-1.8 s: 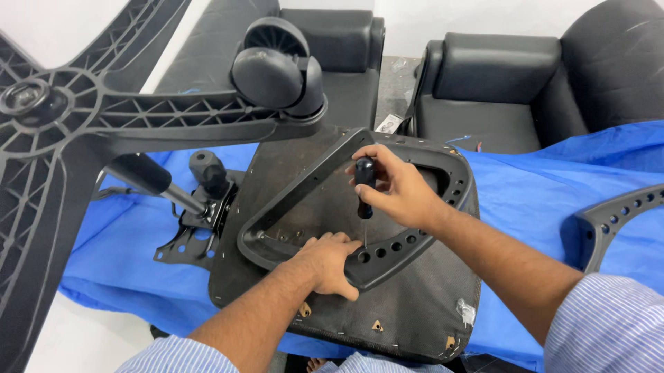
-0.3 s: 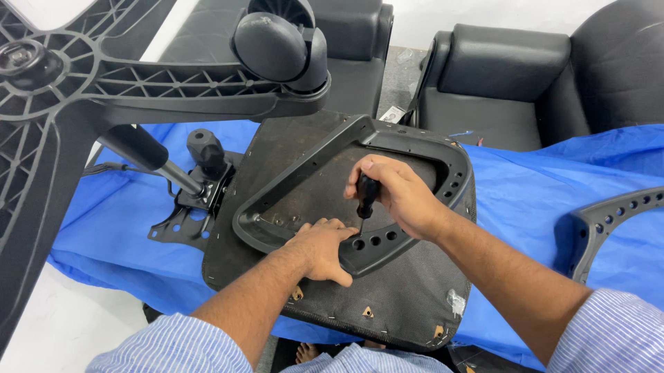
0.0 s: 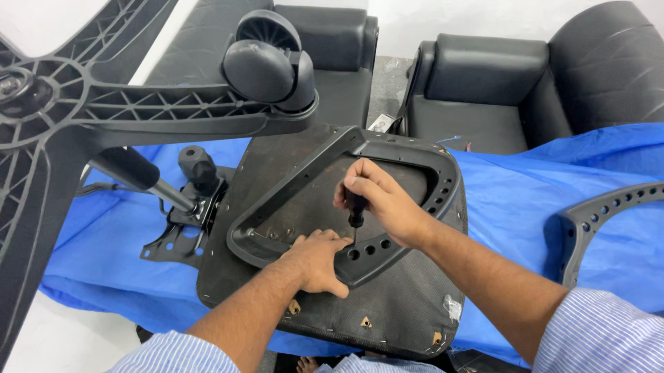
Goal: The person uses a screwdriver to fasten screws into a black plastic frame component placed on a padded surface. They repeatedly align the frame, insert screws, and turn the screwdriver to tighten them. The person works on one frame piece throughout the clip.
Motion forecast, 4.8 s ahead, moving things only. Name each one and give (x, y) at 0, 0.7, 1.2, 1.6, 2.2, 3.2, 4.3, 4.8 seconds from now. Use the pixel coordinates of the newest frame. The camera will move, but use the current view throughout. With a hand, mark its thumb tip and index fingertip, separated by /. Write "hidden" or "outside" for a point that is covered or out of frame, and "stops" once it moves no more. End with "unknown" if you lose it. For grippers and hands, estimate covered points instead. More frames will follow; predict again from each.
black-handled screwdriver: (357, 210) (355, 211) (350, 213) (353, 213) (355, 210) (351, 212) (351, 210) (342, 208)
left hand: (339, 298)/(348, 241) (340, 294)/(346, 239) (341, 295)/(346, 241) (343, 294)/(347, 240) (342, 295)/(348, 240) (340, 296)/(345, 243) (359, 243)/(352, 240) (353, 235)/(351, 235)
right hand: (350, 179)/(346, 186) (347, 181)/(339, 193) (339, 183)/(333, 192) (340, 182)/(337, 190) (345, 181)/(341, 187) (341, 183)/(331, 192) (346, 181)/(340, 182) (419, 126)/(372, 137)

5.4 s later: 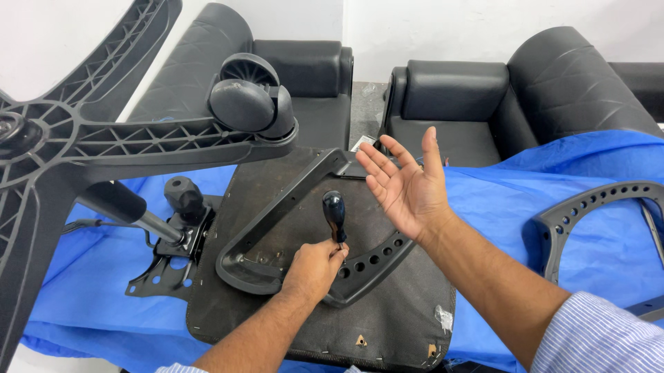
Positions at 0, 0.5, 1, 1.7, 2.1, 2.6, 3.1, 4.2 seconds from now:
left hand: (346, 250)/(345, 253) (347, 252)/(345, 254) (348, 252)/(345, 253) (350, 257)/(340, 259) (351, 254)/(347, 253) (347, 266)/(342, 264) stops
right hand: (436, 129)/(381, 137) (437, 129)/(381, 136) (435, 129)/(380, 136) (325, 211)/(318, 197) (340, 198)/(332, 193) (344, 203)/(331, 195) (334, 204)/(328, 191) (343, 196)/(333, 186)

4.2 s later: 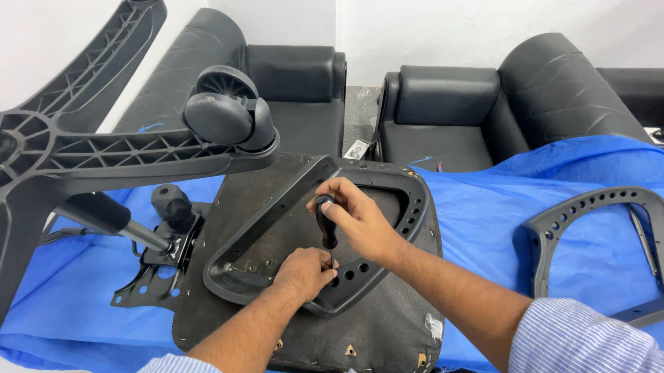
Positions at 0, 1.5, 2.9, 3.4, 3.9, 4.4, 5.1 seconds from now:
left hand: (334, 273)/(333, 267) (335, 274)/(327, 273) (334, 280)/(332, 270) (331, 282)/(330, 272) (330, 281)/(329, 271) (335, 286)/(325, 270) (326, 329)/(322, 268)
right hand: (325, 206)/(315, 196) (316, 216)/(311, 204) (320, 205)/(307, 203) (316, 208)/(306, 204) (305, 223)/(298, 202) (311, 226)/(307, 190) (308, 227)/(303, 192)

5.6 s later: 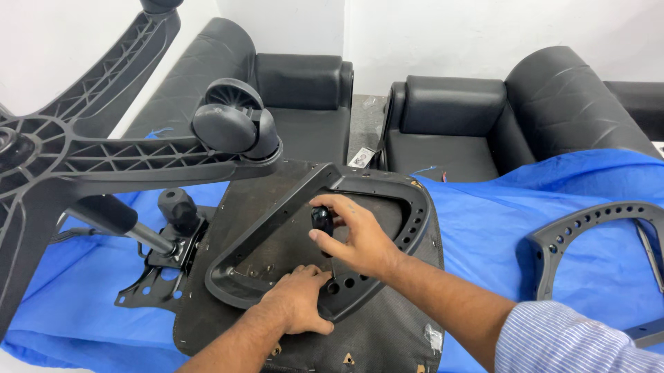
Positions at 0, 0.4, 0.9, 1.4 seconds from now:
black-handled screwdriver: (326, 240) (319, 242) (313, 241) (293, 257)
black plastic armrest frame with holes: (322, 242) (318, 245) (302, 248) (289, 262)
left hand: (327, 331)/(326, 273) (325, 334)/(323, 276) (335, 333)/(319, 278) (335, 337)/(309, 286)
right hand: (315, 234)/(311, 201) (313, 231)/(299, 204) (302, 227)/(292, 203) (274, 237)/(259, 230)

